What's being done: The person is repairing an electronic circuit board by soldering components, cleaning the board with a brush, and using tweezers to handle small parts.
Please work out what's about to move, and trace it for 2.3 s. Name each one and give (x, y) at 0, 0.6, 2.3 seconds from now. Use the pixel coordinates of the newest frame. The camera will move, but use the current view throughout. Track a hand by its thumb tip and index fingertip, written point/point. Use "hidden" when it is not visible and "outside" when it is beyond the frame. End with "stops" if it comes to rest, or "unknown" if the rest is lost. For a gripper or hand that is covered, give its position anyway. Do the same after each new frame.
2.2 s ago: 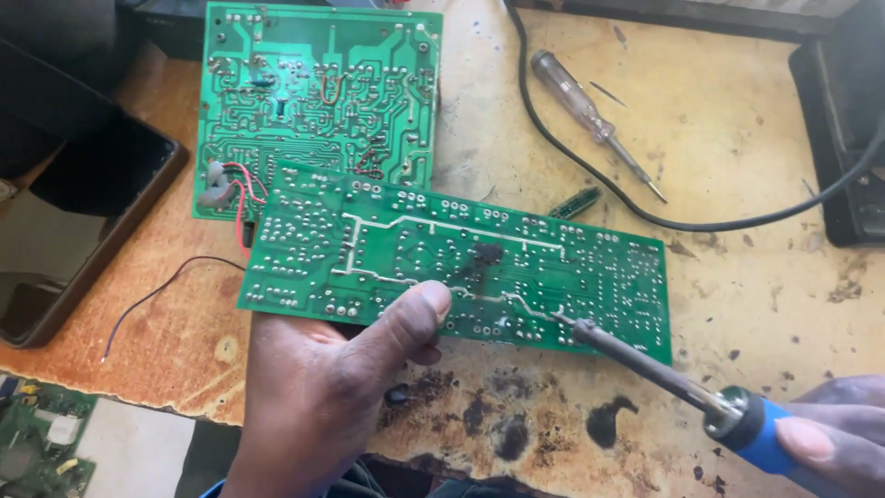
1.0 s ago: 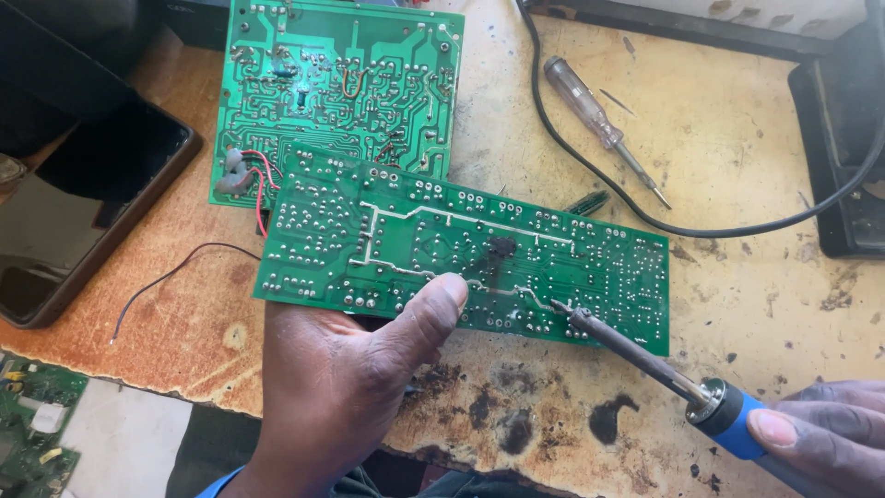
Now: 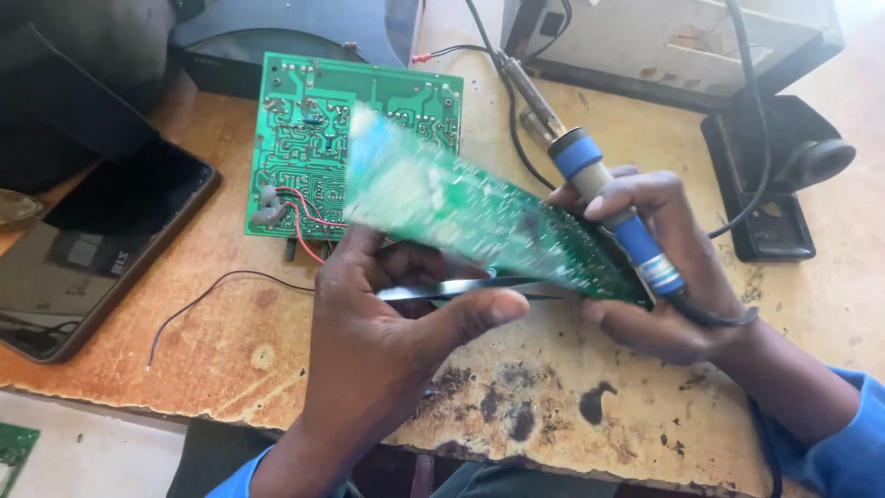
long green circuit board: (495, 225) (625, 139) hidden
blue-handled soldering iron: (581, 163) (721, 258) hidden
metal tweezers: (449, 289) (495, 277) (564, 309)
left hand: (516, 297)/(449, 253) (512, 285)/(495, 287) (533, 321)/(546, 295)
right hand: (589, 307)/(597, 209) (676, 310)/(656, 192) unknown

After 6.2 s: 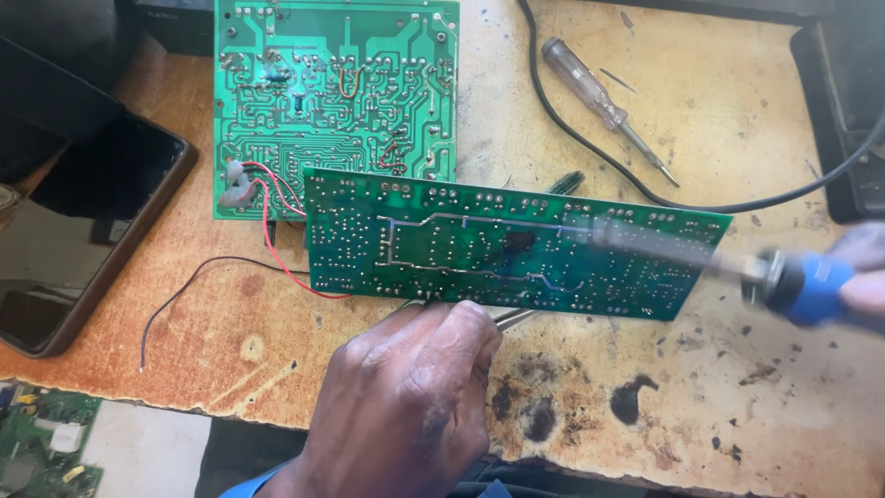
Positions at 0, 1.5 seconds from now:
long green circuit board: (512, 249) (560, 194)
blue-handled soldering iron: (788, 284) (712, 144)
metal tweezers: (506, 321) (565, 286)
left hand: (452, 363)/(473, 362) (644, 389)/(612, 326)
right hand: (866, 265)/(803, 264) (802, 358)/(799, 209)

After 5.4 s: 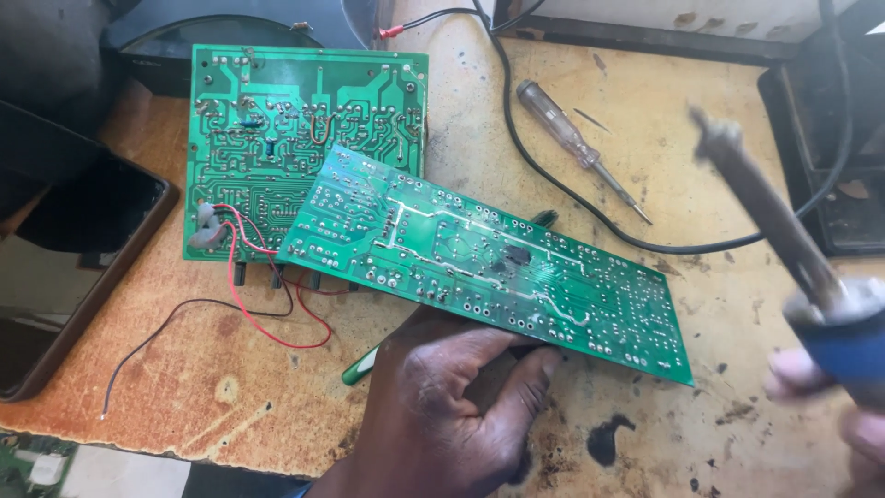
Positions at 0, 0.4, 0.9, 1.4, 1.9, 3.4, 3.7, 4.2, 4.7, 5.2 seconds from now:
long green circuit board: (488, 264) (480, 251) (695, 139) (865, 81) (786, 144) stops
blue-handled soldering iron: (843, 332) (595, 178) outside outside outside hidden hidden hidden (876, 38) (876, 38)
metal tweezers: hidden hidden (505, 312) (492, 325) hidden (369, 351) stops
tiny blue electronic component: hidden hidden hidden hidden hidden (390, 231) (419, 217) (428, 233) (428, 255) (422, 260)
left hand: (551, 352)/(559, 341) (529, 360)/(552, 350) (536, 376)/(540, 375) (534, 415)/(531, 404) (512, 353)/(513, 358) (360, 238)/(340, 277) (319, 220)/(336, 256) (320, 250)/(344, 270) (354, 277)/(393, 283) (359, 283)/(381, 290)
right hand: (842, 386)/(806, 293) (568, 358)/(610, 265) (710, 317)/outside (775, 215)/outside outside (413, 240)/(439, 214) (461, 239)/(494, 219) (486, 248)/(492, 235) (467, 257)/(468, 260) (459, 275)/(467, 270)

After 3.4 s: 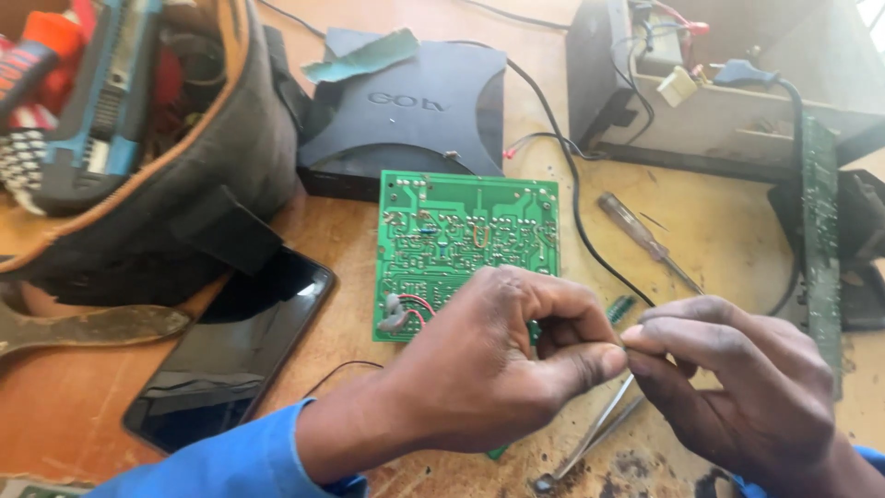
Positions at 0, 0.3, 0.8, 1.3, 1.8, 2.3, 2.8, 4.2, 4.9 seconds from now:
tiny blue electronic component: (624, 347) (644, 338) (658, 351) (671, 369) (665, 372) (663, 374) (653, 373) hidden hidden
left hand: (619, 356)/(607, 384) (643, 356)/(620, 373) (657, 378)/(637, 384) (673, 394)/(660, 391) (671, 397)/(659, 397) (662, 375)/(640, 390) (653, 370)/(639, 387) (640, 344)/(625, 361) (629, 341)/(626, 347)
right hand: (625, 350)/(648, 333) (642, 345)/(665, 330) (675, 355)/(664, 342) (691, 369)/(666, 364) (683, 381)/(663, 372) (693, 377)/(657, 370) (673, 368)/(645, 367) (632, 373)/(621, 366) (618, 370)/(622, 356)

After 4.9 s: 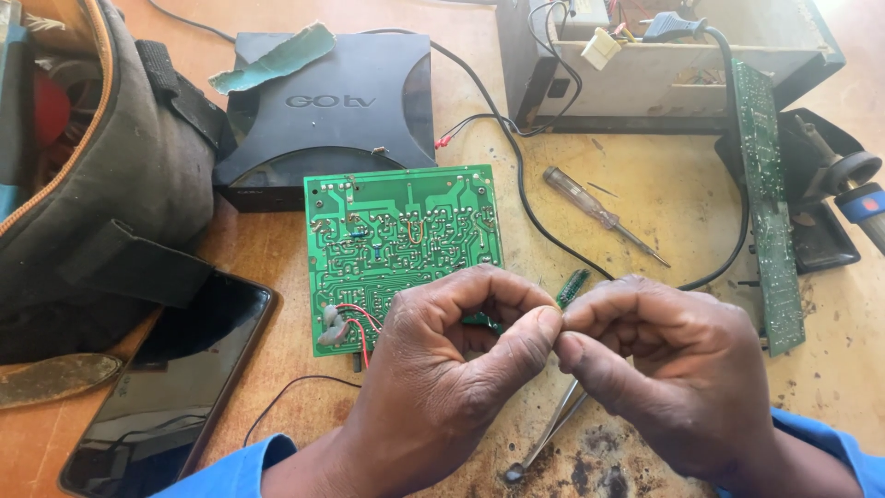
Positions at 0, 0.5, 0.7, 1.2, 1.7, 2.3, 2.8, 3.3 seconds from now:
left hand: (556, 322)/(557, 328) (547, 344)/(548, 358) (549, 342)/(550, 361) (561, 334)/(559, 347) (557, 330)/(557, 345) (557, 322)/(554, 339) (559, 329)/(548, 349) (583, 334)/(572, 347)
right hand: (561, 351)/(565, 335) (552, 349)/(560, 363) (556, 352)/(566, 366) (561, 351)/(570, 348) (576, 333)/(568, 336) (599, 319)/(568, 328) (563, 341)/(571, 348) (833, 293)/(778, 256)

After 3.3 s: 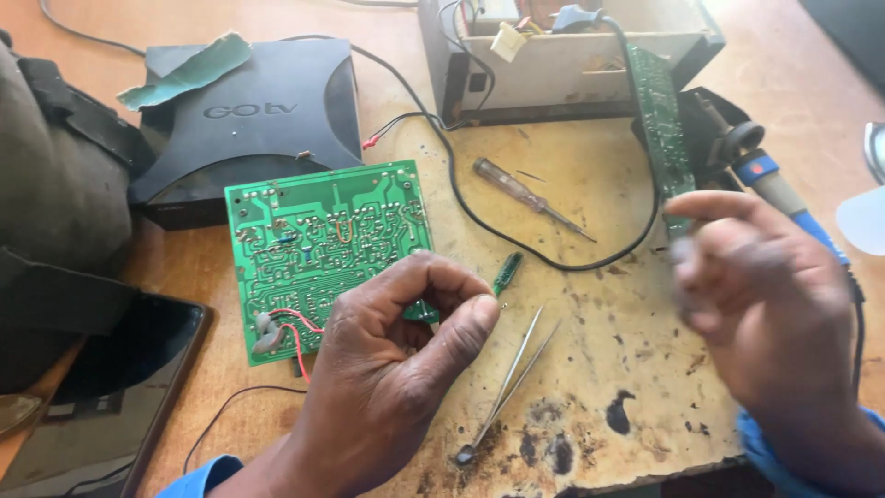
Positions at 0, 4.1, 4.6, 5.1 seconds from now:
left hand: (493, 307)/(486, 321) (467, 259)/(461, 286) (470, 267)/(469, 292) (474, 270)/(475, 292)

